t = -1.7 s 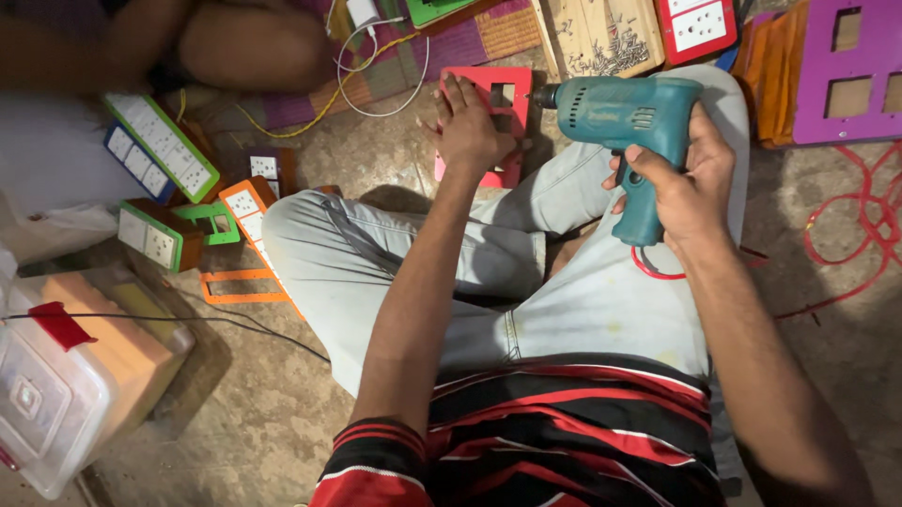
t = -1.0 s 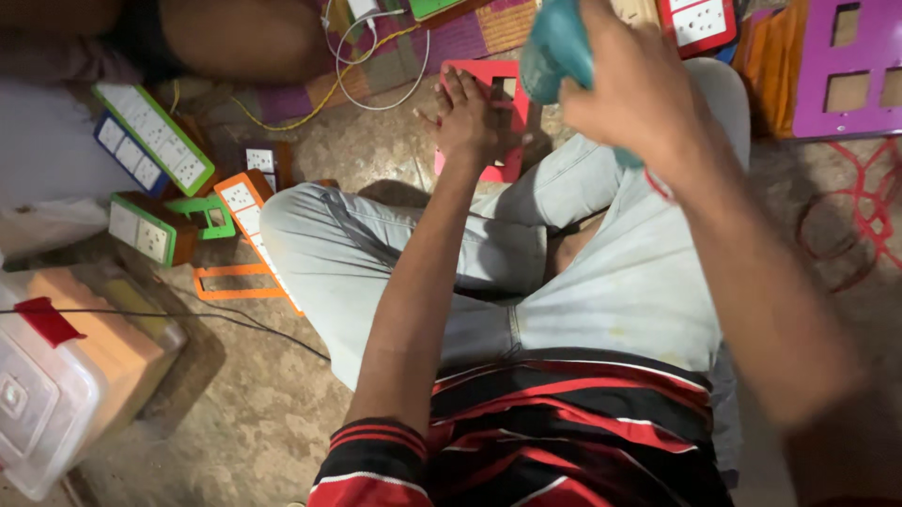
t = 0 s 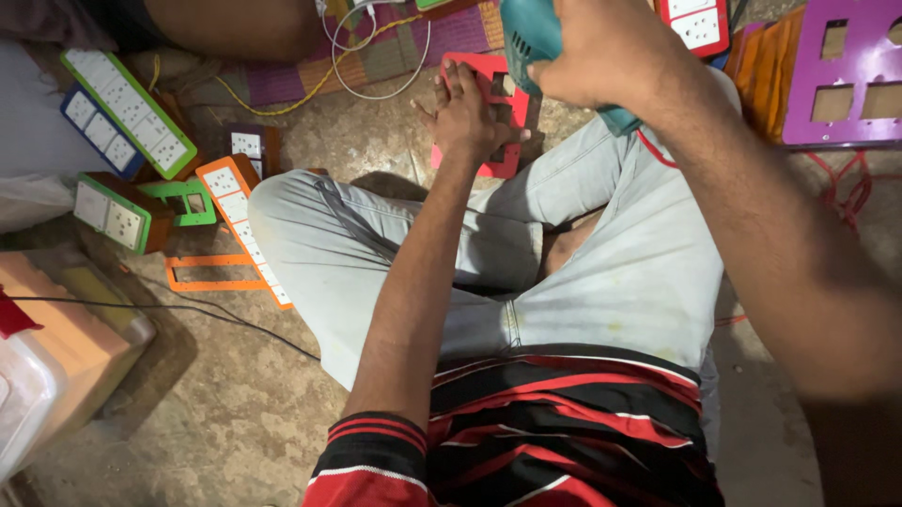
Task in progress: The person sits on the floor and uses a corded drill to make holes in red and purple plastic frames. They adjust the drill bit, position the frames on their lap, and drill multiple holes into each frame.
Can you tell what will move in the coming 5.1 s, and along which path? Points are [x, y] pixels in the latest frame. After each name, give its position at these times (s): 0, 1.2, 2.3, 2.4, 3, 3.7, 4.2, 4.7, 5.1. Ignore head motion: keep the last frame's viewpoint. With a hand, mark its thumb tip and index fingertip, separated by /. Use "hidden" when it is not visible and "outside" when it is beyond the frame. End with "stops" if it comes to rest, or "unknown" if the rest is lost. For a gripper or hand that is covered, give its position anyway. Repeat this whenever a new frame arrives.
teal corded drill: [533, 37] outside [666, 91] [656, 93] [664, 105] [692, 89] [693, 89] [696, 86] [707, 83]
red plastic frame on wooden box: [483, 114] [462, 71] [482, 90] [486, 91] [479, 94] [476, 101] [480, 103] [483, 111] [488, 111]
left hand: [525, 141]/[456, 62] [490, 39]/[422, 24] [521, 109]/[431, 48] [522, 112]/[434, 48] [522, 119]/[448, 50] [532, 94]/[508, 75] [527, 89]/[520, 82] [526, 95]/[530, 81] [538, 96]/[528, 73]
right hand: [541, 76]/[563, 27] [556, 28]/outside [676, 123]/[687, 76] [659, 123]/[673, 76] [666, 131]/[681, 83] [707, 121]/[710, 85] [706, 125]/[708, 87] [711, 122]/[712, 86] [725, 119]/[721, 86]

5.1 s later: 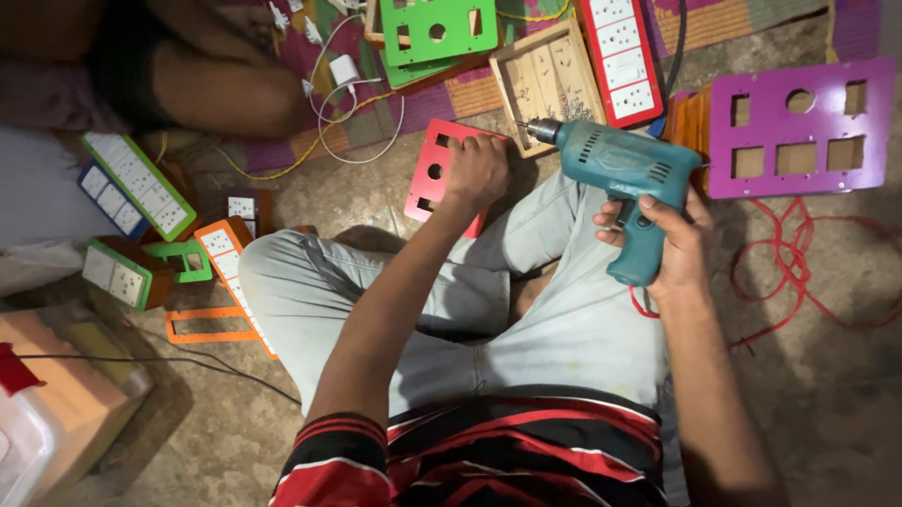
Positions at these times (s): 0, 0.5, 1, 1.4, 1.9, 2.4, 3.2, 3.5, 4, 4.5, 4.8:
teal corded drill: [630, 169] [657, 156] [542, 160] [473, 170] [455, 169] [412, 181] [451, 55] [465, 19] outside outside [456, 12]
red plastic frame on wooden box: [457, 176] [451, 174] [472, 180] [466, 183] [460, 173] [457, 164] [472, 52] [465, 53] [460, 50] [455, 46] [452, 47]
left hand: [500, 164]/[492, 144] [505, 134]/[479, 123] [500, 191]/[425, 163] [494, 197]/[419, 165] [494, 187]/[418, 158] [494, 185]/[418, 153] [520, 132]/[486, 76] [519, 134]/[485, 72] [514, 135]/[479, 65] stops
right hand: [646, 200]/[643, 172] [675, 190]/[648, 173] [556, 192]/[565, 153] [483, 199]/[494, 159] [469, 202]/[478, 145] [442, 215]/[421, 161] [514, 103]/[518, 72] [523, 46]/[540, 29] outside outside [502, 21]/[528, 24]

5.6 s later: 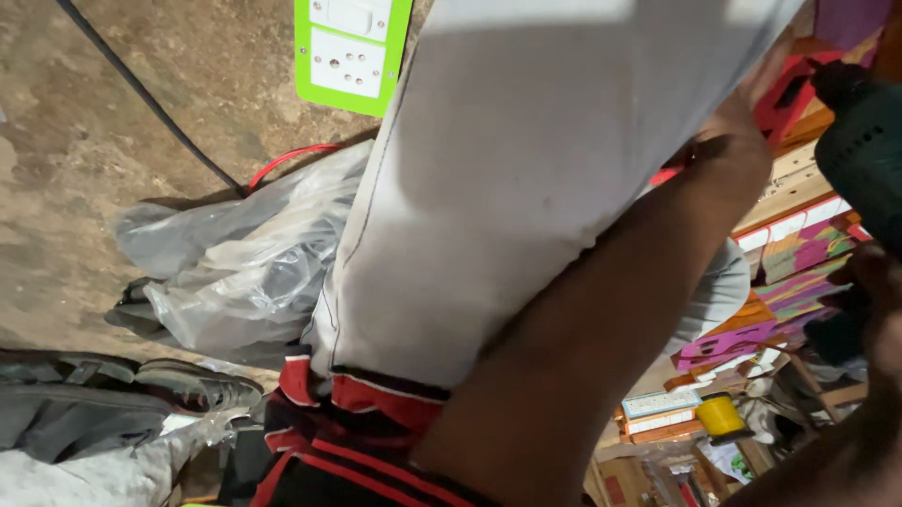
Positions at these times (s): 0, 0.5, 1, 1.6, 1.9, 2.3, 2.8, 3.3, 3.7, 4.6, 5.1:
teal corded drill: [865, 158] [884, 166] [689, 374] [618, 335] [614, 334] [611, 334] [610, 331] [611, 330] [618, 326] [623, 330] [664, 329]
red plastic frame on wooden box: [769, 91] [725, 97] [709, 113] [655, 104] [655, 89] [689, 126] [645, 82] [658, 87] [652, 73] [646, 32] outside
right hand: [866, 260]/[849, 266] [841, 248]/[846, 225] [659, 425]/[651, 381] [600, 381]/[603, 353] [592, 376]/[588, 344] [589, 380]/[586, 343] [591, 378]/[582, 343] [590, 378]/[583, 346] [598, 376]/[588, 344] [595, 368]/[595, 334] [634, 359]/[633, 329]

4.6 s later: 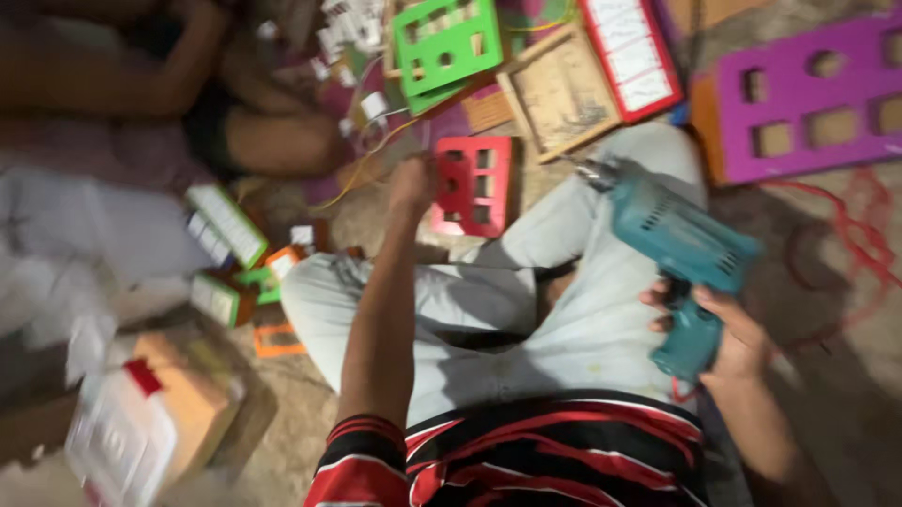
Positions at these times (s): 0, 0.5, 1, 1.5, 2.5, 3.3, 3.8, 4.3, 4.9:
teal corded drill: [681, 242] [690, 200] [719, 202] [721, 196] [714, 190] [730, 182] [743, 183] [738, 174] [742, 213]
red plastic frame on wooden box: [469, 186] [474, 161] [500, 149] [500, 152] [484, 151] [480, 152] [488, 147] [477, 144] [472, 163]
left hand: [440, 170]/[439, 167] [451, 161]/[443, 143] [480, 133]/[471, 119] [480, 141]/[468, 129] [462, 140]/[450, 128] [461, 136]/[453, 135] [458, 122]/[464, 118] [454, 123]/[446, 120] [533, 81]/[527, 84]
right hand: [701, 296]/[667, 273] [708, 250]/[675, 234] [747, 252]/[721, 215] [749, 249]/[721, 215] [743, 242]/[706, 222] [766, 235]/[723, 219] [779, 230]/[738, 215] [773, 219]/[729, 207] [777, 253]/[736, 230]

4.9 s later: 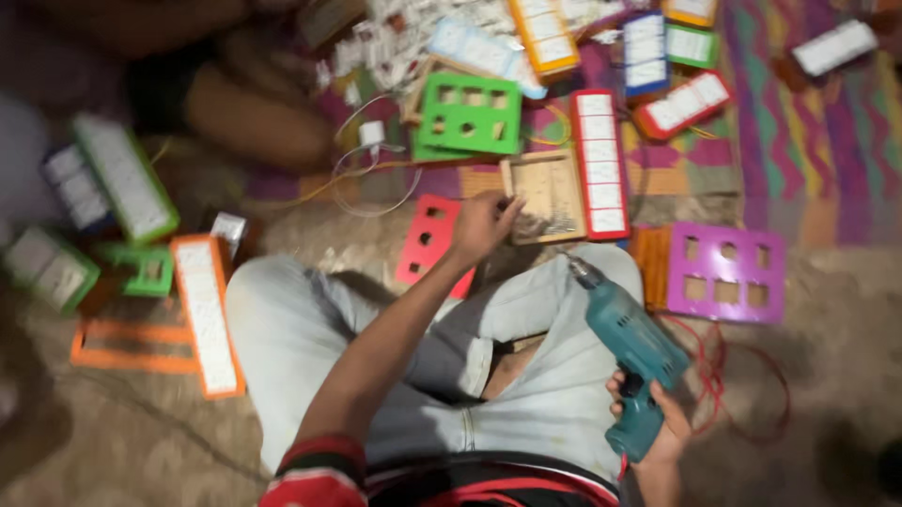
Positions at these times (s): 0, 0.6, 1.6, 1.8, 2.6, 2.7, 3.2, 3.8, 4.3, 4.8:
teal corded drill: [634, 342] [631, 335] [630, 321] [622, 324] [631, 329] [641, 325] [608, 308] [606, 309] [555, 299] [547, 290]
red plastic frame on wooden box: [440, 245] [439, 238] [445, 163] [470, 87] [458, 91] [458, 91] [458, 91] [458, 91] hidden hidden
bright purple plastic frame on wooden box: [726, 272] [726, 272] [726, 272] [726, 272] [730, 240] [728, 230] [612, 145] [444, 243] [460, 261] [459, 246]
left hand: [509, 199]/[501, 199] [487, 261]/[467, 247] [473, 197]/[425, 118] [475, 134]/[472, 34] [710, 277]/[749, 210] [723, 270]/[771, 201] [613, 212]/[596, 98] [459, 286]/[431, 203] [465, 292]/[443, 225] [465, 284]/[445, 219]
right hand: [656, 377]/[627, 355] [656, 377]/[623, 358] [656, 368]/[626, 342] [646, 370]/[618, 349] [636, 348]/[612, 330] [638, 348]/[617, 330] [617, 348]/[592, 332] [619, 347]/[600, 323] [564, 334]/[566, 300] [555, 322]/[560, 293]

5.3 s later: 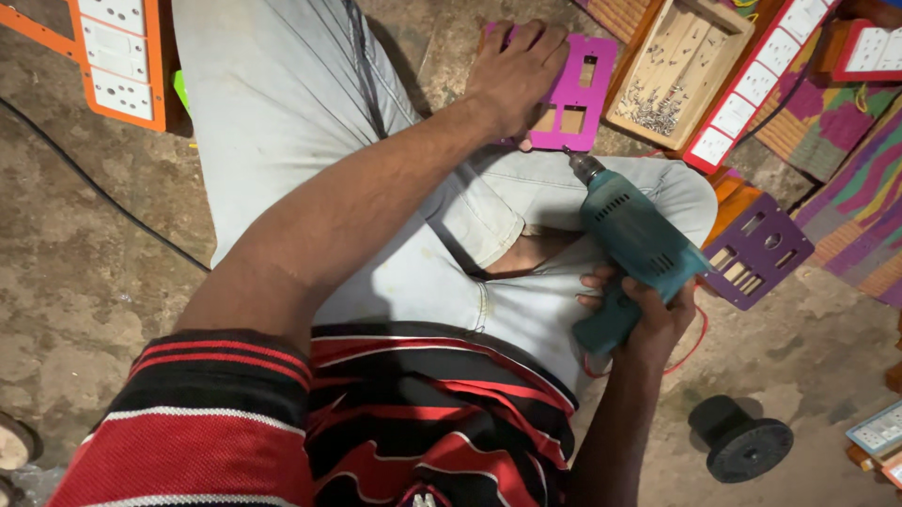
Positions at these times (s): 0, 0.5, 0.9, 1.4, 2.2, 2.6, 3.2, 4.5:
teal corded drill: [641, 239] [639, 236] [638, 237] [641, 234] [628, 175] [653, 178] [640, 175] [662, 182]
bright purple plastic frame on wooden box: [550, 87] [549, 84] [550, 85] [550, 85] [556, 86] [572, 91] [576, 92] [568, 89]
left hand: [524, 118]/[563, 43] [527, 105]/[562, 39] [532, 106]/[564, 38] [519, 140]/[559, 38] [520, 103]/[555, 48] [540, 82]/[557, 65] [555, 72]/[561, 63] [542, 80]/[562, 57]
right hand: [631, 282]/[640, 249] [630, 281]/[648, 247] [631, 283]/[647, 251] [631, 279]/[648, 246] [621, 218]/[682, 128] [661, 226]/[732, 138] [639, 217]/[713, 129] [657, 225]/[741, 150]

